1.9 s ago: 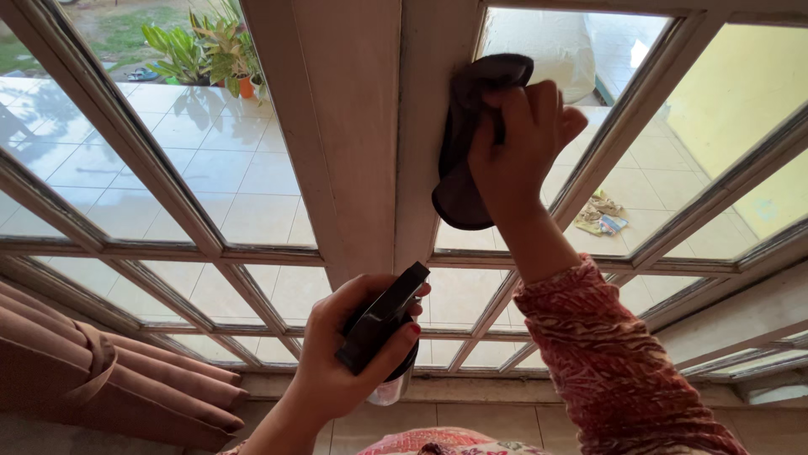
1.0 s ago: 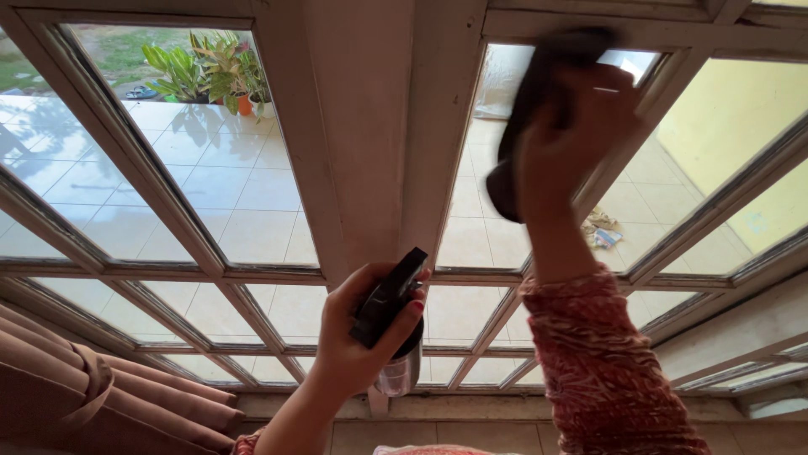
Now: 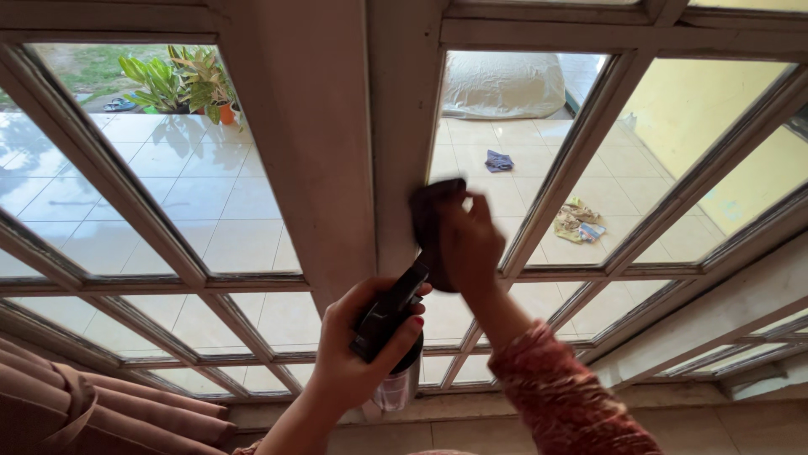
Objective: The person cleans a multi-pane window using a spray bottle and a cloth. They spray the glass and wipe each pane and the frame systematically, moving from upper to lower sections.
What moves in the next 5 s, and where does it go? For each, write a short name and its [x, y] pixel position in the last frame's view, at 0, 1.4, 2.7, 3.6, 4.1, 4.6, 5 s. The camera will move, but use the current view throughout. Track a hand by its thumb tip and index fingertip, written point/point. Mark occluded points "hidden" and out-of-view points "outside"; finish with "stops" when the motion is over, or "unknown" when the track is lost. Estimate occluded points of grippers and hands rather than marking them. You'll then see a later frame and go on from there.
clear spray bottle with black trigger head: [394, 337] [431, 306] [444, 312] [439, 306] [438, 309] stops
dark gray and yellow cloth: [437, 230] [551, 136] [544, 133] [554, 128] [556, 132] [552, 134] [503, 230]
left hand: [416, 319]/[414, 290] [455, 293]/[452, 262] [465, 301]/[462, 270] [463, 295]/[459, 266] stops
right hand: [445, 213]/[442, 209] [578, 117]/[586, 90] [548, 146]/[567, 92] [562, 147]/[585, 98] [561, 148]/[579, 109] [562, 150]/[566, 121] [527, 225]/[521, 209]

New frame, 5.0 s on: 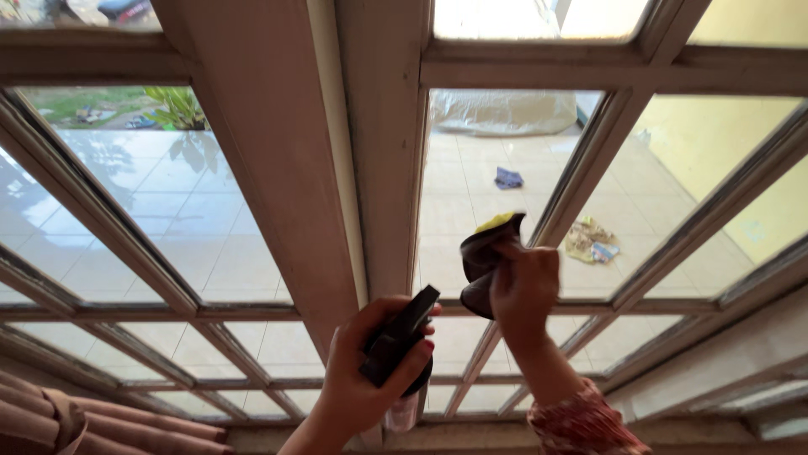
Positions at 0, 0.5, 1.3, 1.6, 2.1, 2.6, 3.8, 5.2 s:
dark gray and yellow cloth: [486, 262] [477, 265] [436, 176] [433, 245] [425, 304] [477, 167] [524, 160] [484, 317]
left hand: [426, 342]/[426, 310] [431, 346]/[432, 311] [410, 350]/[409, 317] [408, 352]/[409, 317] [412, 350]/[407, 314] [426, 346]/[422, 308] [431, 351]/[427, 313] [420, 357]/[419, 328]
right hand: [511, 256]/[504, 241] [496, 247]/[496, 244] [451, 158]/[454, 141] [438, 233]/[438, 221] [420, 298]/[417, 286] [509, 133]/[511, 118] [551, 142]/[562, 136] [495, 298]/[495, 289]

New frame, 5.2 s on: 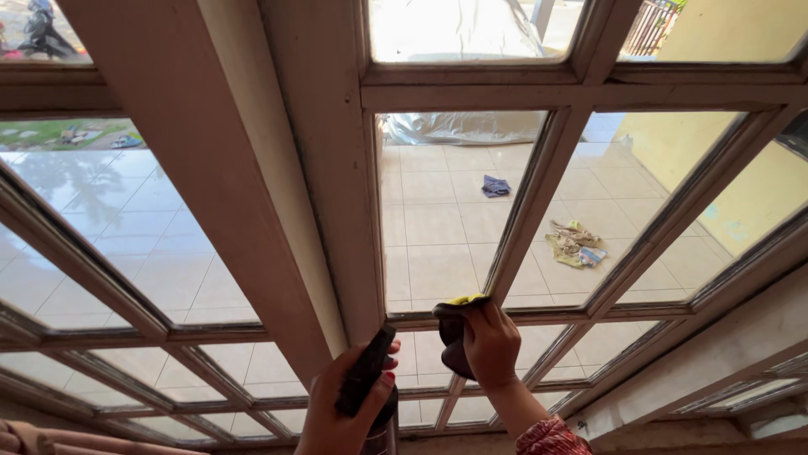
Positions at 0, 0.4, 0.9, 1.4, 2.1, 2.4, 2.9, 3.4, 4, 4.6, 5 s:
clear spray bottle with black trigger head: [372, 387] [375, 405] [404, 406] [412, 408] [364, 441] [357, 445] outside outside [350, 432] [397, 427] [397, 427]
dark gray and yellow cloth: [457, 331] [394, 319] [473, 409] [461, 404] [398, 358] [402, 369] [401, 362] [426, 354] [417, 365] [435, 390] [426, 381]
left hand: [387, 374]/[387, 345] [392, 390]/[390, 366] [422, 390]/[411, 380] [425, 397]/[404, 379] [376, 444]/[362, 415] [370, 448]/[356, 428] outside/[349, 428] outside/[339, 454] [363, 435]/[350, 419] [420, 431]/[402, 405] [423, 419]/[405, 404]
right hand: [468, 312]/[468, 303] [393, 321]/[395, 306] [494, 391]/[502, 373] [487, 402]/[480, 404] [428, 341]/[422, 337] [419, 353]/[416, 348] [424, 348]/[419, 346] [449, 347]/[443, 342] [431, 353]/[425, 350] [431, 356]/[424, 358] [433, 361]/[427, 358]

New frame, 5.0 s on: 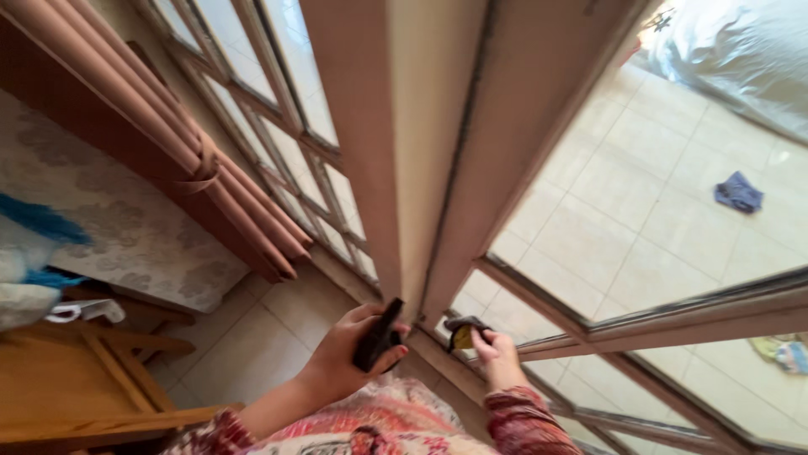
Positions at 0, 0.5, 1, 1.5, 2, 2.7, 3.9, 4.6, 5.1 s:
clear spray bottle with black trigger head: [379, 339] [388, 344] [360, 326] [354, 320] [352, 315] [346, 310] [355, 322] stops
dark gray and yellow cloth: [465, 332] [442, 301] [449, 301] [450, 303] [450, 304] [450, 295] [472, 332] [482, 326] [487, 332]
left hand: [402, 352]/[400, 329] [410, 362]/[409, 331] [375, 346]/[387, 313] [366, 339]/[377, 313] [367, 333]/[376, 305] [361, 328]/[359, 313] [367, 341]/[368, 325] stops
right hand: [483, 324]/[481, 317] [480, 304]/[476, 301] [468, 302]/[466, 298] [472, 301]/[469, 300] [469, 298]/[466, 298] [473, 297]/[473, 294] [494, 328]/[496, 325] [516, 342]/[517, 334] [523, 351]/[527, 343]

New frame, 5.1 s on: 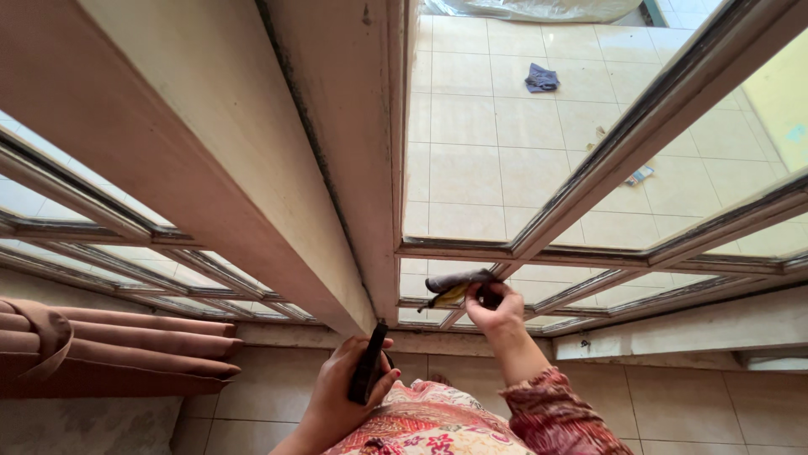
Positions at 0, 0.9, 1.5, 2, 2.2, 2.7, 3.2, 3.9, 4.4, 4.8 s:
clear spray bottle with black trigger head: [369, 365] [377, 364] [369, 368] [376, 368] [383, 370] [394, 374] [407, 347] [404, 355] [412, 351] [408, 349]
dark gray and yellow cloth: [458, 287] [456, 294] [436, 289] [450, 286] [456, 292] [459, 289] [461, 289] [476, 273] [459, 282] [444, 293]
left hand: [394, 371]/[382, 360] [401, 371]/[392, 354] [393, 375]/[383, 345] [400, 374]/[390, 344] [407, 374]/[397, 344] [420, 379]/[410, 352] [431, 351]/[416, 325] [428, 355]/[410, 335] [434, 353]/[419, 335] [425, 342]/[416, 333]
right hand: [494, 281]/[493, 273] [465, 282]/[464, 276] [449, 284]/[444, 281] [449, 285]/[448, 282] [449, 285]/[450, 286] [453, 285]/[454, 283] [455, 289]/[456, 285] [473, 283]/[485, 264] [458, 291]/[447, 280] [440, 308]/[427, 294]

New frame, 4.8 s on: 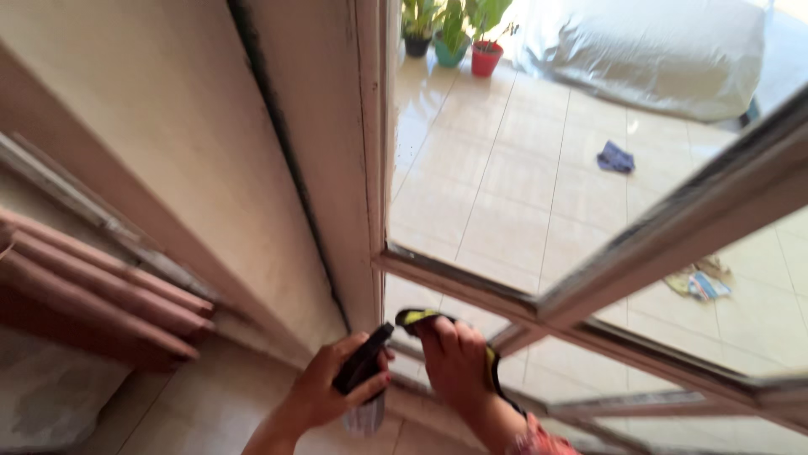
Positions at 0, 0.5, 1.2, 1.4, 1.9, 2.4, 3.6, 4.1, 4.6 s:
clear spray bottle with black trigger head: [364, 375] [356, 338] [347, 295] [343, 289] [331, 279] [321, 292] [294, 309] [298, 308] [292, 328]
dark gray and yellow cloth: [439, 329] [421, 322] [438, 297] [475, 234] [425, 249] [366, 268] [360, 174] [385, 202] [379, 206]
left hand: [389, 377]/[382, 360] [366, 344]/[367, 342] [353, 320]/[354, 260] [353, 298]/[379, 264] [339, 294]/[355, 254] [331, 302]/[342, 251] [300, 315]/[305, 269] [304, 315]/[309, 270] [305, 336]/[316, 290]
right hand: [428, 344]/[418, 320] [387, 334]/[407, 322] [410, 306]/[402, 292] [440, 268]/[431, 233] [413, 271]/[406, 242] [355, 270]/[338, 248] [352, 223]/[323, 167] [373, 249]/[354, 193] [360, 236]/[334, 184]

